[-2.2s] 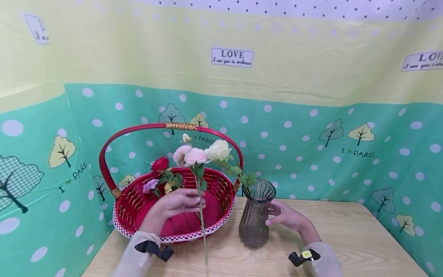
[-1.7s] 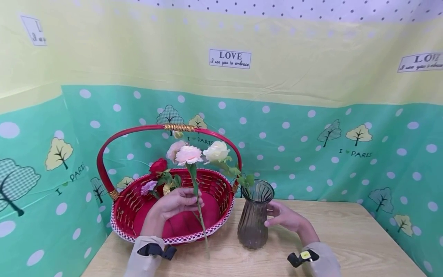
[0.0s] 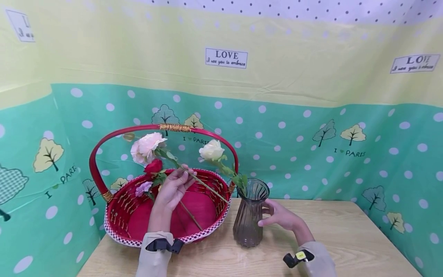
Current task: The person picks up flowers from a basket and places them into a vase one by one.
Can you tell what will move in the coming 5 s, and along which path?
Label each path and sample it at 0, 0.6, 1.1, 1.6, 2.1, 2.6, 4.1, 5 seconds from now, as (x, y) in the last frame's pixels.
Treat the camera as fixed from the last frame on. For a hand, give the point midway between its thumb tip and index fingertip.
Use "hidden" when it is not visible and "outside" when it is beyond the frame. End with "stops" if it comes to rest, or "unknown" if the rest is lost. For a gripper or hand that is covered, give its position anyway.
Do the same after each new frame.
pink flower sprig: (170, 158) (170, 155) (173, 154) (188, 159) (199, 161) (215, 155) (229, 164) (247, 170)
white rose: (228, 171) (228, 171) (228, 171) (228, 171) (228, 171) (228, 171) hidden (247, 161)
left hand: (184, 171) (185, 168) (189, 164) (205, 171) (217, 175) (229, 174) (234, 177) (250, 181)

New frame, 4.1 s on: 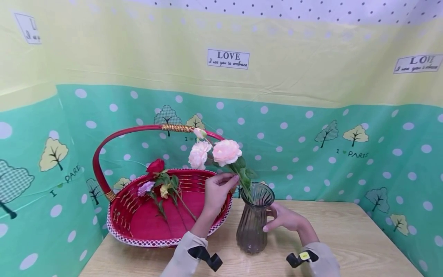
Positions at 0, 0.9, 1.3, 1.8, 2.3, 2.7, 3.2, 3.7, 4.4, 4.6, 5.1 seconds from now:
pink flower sprig: (230, 164) (248, 170) (254, 170) (250, 173) (250, 176) (246, 178) stops
white rose: hidden (249, 161) (261, 164) (260, 165) (262, 165) (255, 165) stops
left hand: (235, 177) (252, 182) (255, 182) (249, 181) (248, 182) (245, 184) (239, 185) (229, 182) (186, 187) (179, 191) (170, 198)

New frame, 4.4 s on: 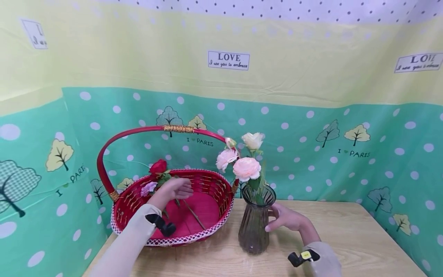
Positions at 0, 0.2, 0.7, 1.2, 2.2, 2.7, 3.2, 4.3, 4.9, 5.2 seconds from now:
red rose: (170, 180) (170, 180) (170, 180) (170, 180) (173, 187) (175, 184) (173, 184) (175, 174) (183, 166) (187, 164)
left hand: (188, 187) (181, 191) (173, 198) (178, 200) (182, 202) (182, 199) (180, 198) (181, 190) (187, 185) (190, 184)

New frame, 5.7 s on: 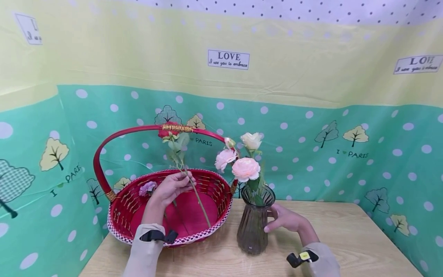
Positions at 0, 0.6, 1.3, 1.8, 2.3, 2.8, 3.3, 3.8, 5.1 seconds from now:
red rose: (181, 161) (172, 164) (168, 164) (172, 162) (183, 158) (189, 158) (191, 157) (193, 160) (195, 162)
left hand: (187, 178) (183, 181) (185, 173) (196, 172) (210, 172) (219, 175) (221, 175) (223, 176) (226, 178)

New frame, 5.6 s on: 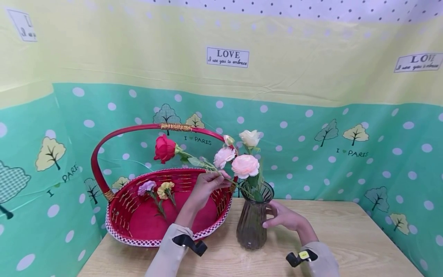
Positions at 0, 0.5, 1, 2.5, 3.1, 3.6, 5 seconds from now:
red rose: (195, 160) (196, 154) (200, 156) hidden (213, 154) (214, 156) (216, 161)

